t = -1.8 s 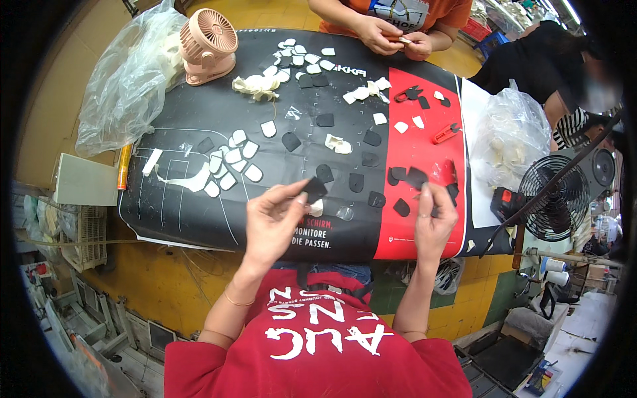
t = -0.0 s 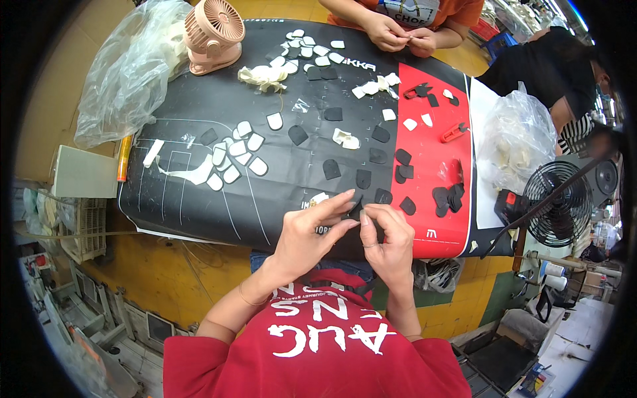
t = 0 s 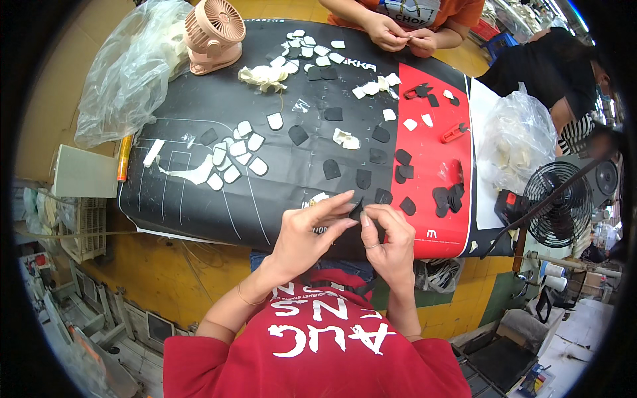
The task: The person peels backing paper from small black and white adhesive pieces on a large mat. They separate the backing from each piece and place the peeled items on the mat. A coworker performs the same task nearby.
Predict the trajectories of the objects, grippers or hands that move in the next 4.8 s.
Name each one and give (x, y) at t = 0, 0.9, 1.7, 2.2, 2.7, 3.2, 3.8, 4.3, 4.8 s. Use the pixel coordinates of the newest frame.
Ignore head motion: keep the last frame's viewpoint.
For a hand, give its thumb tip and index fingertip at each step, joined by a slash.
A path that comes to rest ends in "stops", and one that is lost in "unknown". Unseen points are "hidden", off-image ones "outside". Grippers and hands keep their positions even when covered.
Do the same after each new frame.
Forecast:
black rounded adhesive piece: (355, 209) (298, 168) stops
black rounded adhesive piece: (406, 171) (405, 173) (408, 175) (410, 177) (453, 191) (411, 185) stops
black rounded adhesive piece: hidden hidden hidden (397, 172) (396, 240) (392, 180) stops
left hand: (347, 222)/(352, 192) (329, 188)/(333, 177) (393, 194)/(390, 174) (395, 177)/(386, 198) (387, 247)/(378, 255) (391, 185)/(384, 173) (380, 156)/(379, 150) (383, 165)/(383, 156) (412, 206)/(412, 198)
right hand: (361, 219)/(364, 214) (410, 183)/(414, 174) (413, 173)/(415, 166) (398, 196)/(409, 178) (453, 183)/(443, 189) (417, 175)/(423, 178) (437, 198)/(439, 198) (434, 208)/(448, 200) (463, 211)/(457, 208)

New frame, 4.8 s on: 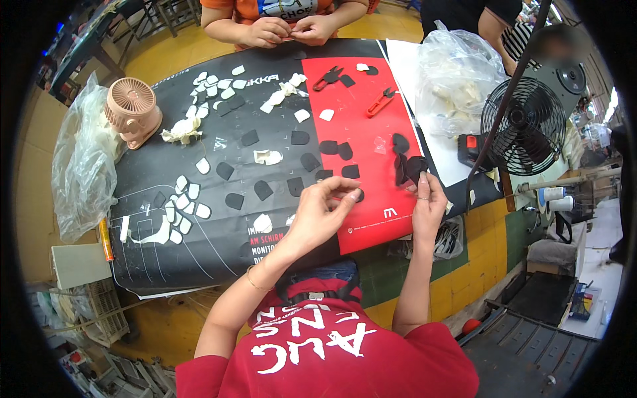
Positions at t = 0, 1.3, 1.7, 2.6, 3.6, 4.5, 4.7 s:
bunch of black pieces: (409, 168) (392, 170) (385, 158) (421, 157) stops
black rounded adhesive piece: hidden hidden hidden (323, 188) (278, 203) (301, 212) (290, 220)
small black adhesive piece: hidden hidden hidden hidden (361, 183) (307, 217) (297, 220)
left hand: (355, 194)/(355, 185) (381, 164)/(386, 163) (372, 153)/(384, 153) (317, 191)/(313, 184) (273, 207)/(272, 185) (295, 222)/(302, 208) (286, 229)/(292, 217)
right hand: (421, 176)/(414, 175) (427, 157)/(419, 162) (455, 173)/(421, 142) (416, 154)/(432, 143) (371, 183)/(367, 182) (310, 230)/(307, 213) (307, 226)/(306, 220)

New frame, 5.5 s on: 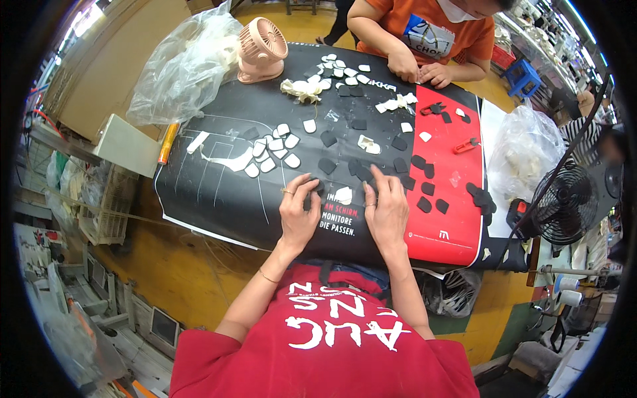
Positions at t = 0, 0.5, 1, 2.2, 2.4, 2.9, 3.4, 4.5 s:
white backing paper scrap: (343, 195) (351, 209) (401, 208) (463, 197) stops
white adhesive piece with backing: (369, 145) (369, 145) (369, 145) (369, 145) (369, 145) (365, 152) (366, 169) (339, 187)
left hand: (312, 191)/(314, 181) (318, 198)/(321, 189) (318, 196)/(320, 188) (316, 198)/(320, 190) (318, 199)/(321, 188) (323, 198)/(323, 183) (363, 157)/(365, 155) (330, 175)/(334, 175)
right hand: (366, 186)/(370, 172) (354, 218)/(359, 212) (403, 211)/(403, 210) (467, 208)/(471, 205) (432, 181)/(440, 173) (374, 151)/(374, 148) (374, 167)/(375, 159) (348, 189)/(345, 187)

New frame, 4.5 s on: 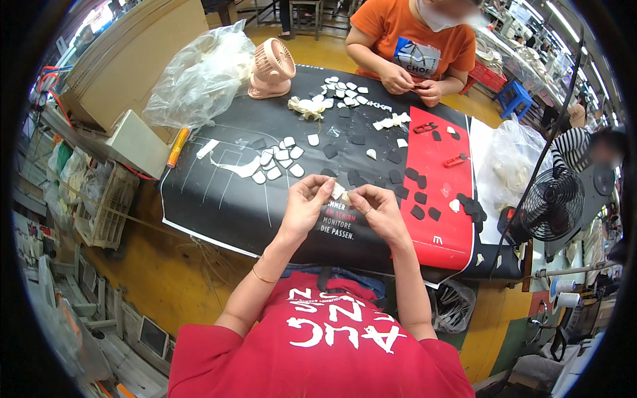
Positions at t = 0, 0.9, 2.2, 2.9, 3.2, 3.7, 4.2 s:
white adhesive piece with backing: (339, 193) (349, 220) (364, 208) (348, 208) (348, 209) (348, 213) (351, 215)
left hand: (332, 182)/(335, 183) (342, 234)/(351, 228) (338, 222)/(344, 210) (335, 231)/(338, 216) (336, 232)/(338, 217) (338, 234)/(338, 220) (343, 235)/(344, 219)
right hand: (348, 196)/(345, 195) (351, 229)/(345, 207) (366, 213)/(365, 202) (352, 213)/(358, 206) (351, 215)/(360, 208) stops

